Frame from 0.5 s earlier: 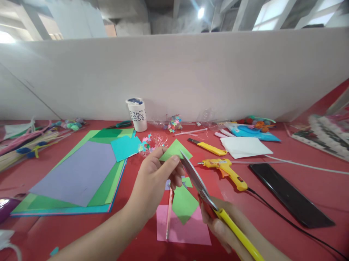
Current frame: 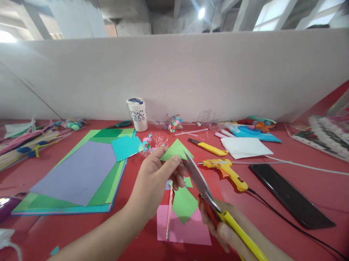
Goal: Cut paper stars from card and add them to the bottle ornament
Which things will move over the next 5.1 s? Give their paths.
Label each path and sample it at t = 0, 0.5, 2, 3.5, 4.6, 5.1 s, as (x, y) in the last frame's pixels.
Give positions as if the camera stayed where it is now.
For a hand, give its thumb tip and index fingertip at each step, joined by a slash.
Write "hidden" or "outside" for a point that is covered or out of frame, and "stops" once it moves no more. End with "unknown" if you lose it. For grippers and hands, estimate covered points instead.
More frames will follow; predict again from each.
right hand: (204, 218)/(205, 223) (212, 214)/(208, 225) (211, 212)/(209, 230) (208, 211)/(212, 230) (208, 210)/(215, 228) (215, 217)/(215, 227)

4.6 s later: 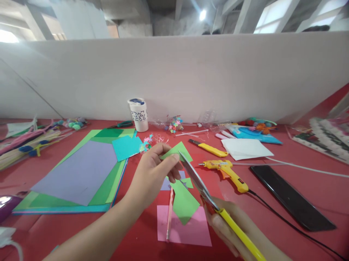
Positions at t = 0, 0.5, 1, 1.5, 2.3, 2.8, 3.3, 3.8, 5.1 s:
small green card piece: (179, 152) (183, 155) (183, 158) (182, 160) (180, 160) (178, 153) (173, 151) (174, 147) (179, 151)
left hand: (179, 155)/(177, 161) (180, 157)/(180, 165) (184, 161)/(185, 167) (186, 161)/(187, 167) (186, 162)/(186, 168) (180, 157)/(175, 163) (177, 157)/(170, 159) (177, 152)/(177, 158) (180, 158)/(179, 165)
right hand: (209, 210)/(215, 229) (215, 218)/(216, 227) (214, 215)/(211, 229) (210, 211)/(204, 228) (208, 209)/(200, 224) (212, 207)/(212, 226) (210, 212)/(215, 227) (207, 209)/(216, 226) (210, 214)/(210, 228)

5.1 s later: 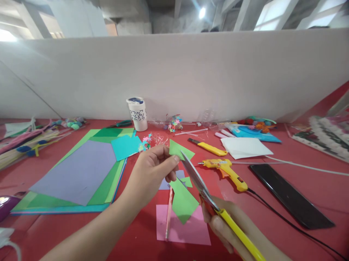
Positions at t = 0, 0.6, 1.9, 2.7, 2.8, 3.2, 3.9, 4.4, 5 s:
small green card piece: (178, 150) (178, 150) (178, 150) (178, 153) (178, 153) (181, 155) (180, 155) (179, 156) (175, 157)

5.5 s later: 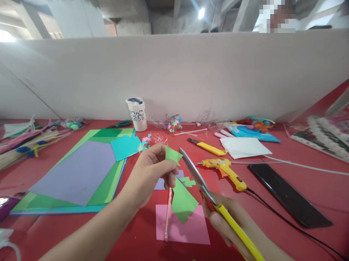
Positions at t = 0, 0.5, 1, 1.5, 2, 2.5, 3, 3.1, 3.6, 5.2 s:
small green card piece: (173, 154) (174, 147) (173, 146) (175, 148) (176, 148) stops
left hand: (176, 165)/(174, 164) (175, 152)/(169, 156) (173, 151)/(167, 147) (171, 155)/(166, 148) (173, 155)/(167, 149) stops
right hand: (208, 209)/(213, 220) (206, 210)/(213, 221) (204, 211)/(212, 223) (204, 214)/(213, 228) (210, 217)/(213, 226) (211, 217)/(209, 228) (206, 215)/(208, 229) (207, 214)/(208, 229) (207, 212)/(212, 228) unknown

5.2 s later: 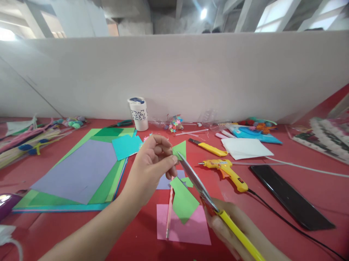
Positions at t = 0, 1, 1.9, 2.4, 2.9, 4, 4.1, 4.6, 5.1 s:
left hand: (176, 156)/(170, 149) (180, 156)/(176, 164) (181, 158)/(177, 165) (181, 158)/(179, 165) (183, 157)/(180, 165) (178, 153)/(173, 159) (178, 152)/(171, 159) (179, 156)/(175, 160) (179, 158)/(171, 162)

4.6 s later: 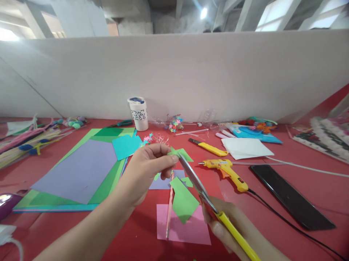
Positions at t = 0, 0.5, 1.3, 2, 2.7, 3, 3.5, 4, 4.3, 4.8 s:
right hand: (214, 219)/(208, 226) (212, 220)/(217, 228) (218, 223)/(218, 230) (212, 215)/(211, 228) (210, 211)/(215, 228) (211, 213)/(219, 229) (209, 211)/(218, 229) (209, 211)/(217, 230) (210, 212)/(209, 226) (212, 217)/(211, 226)

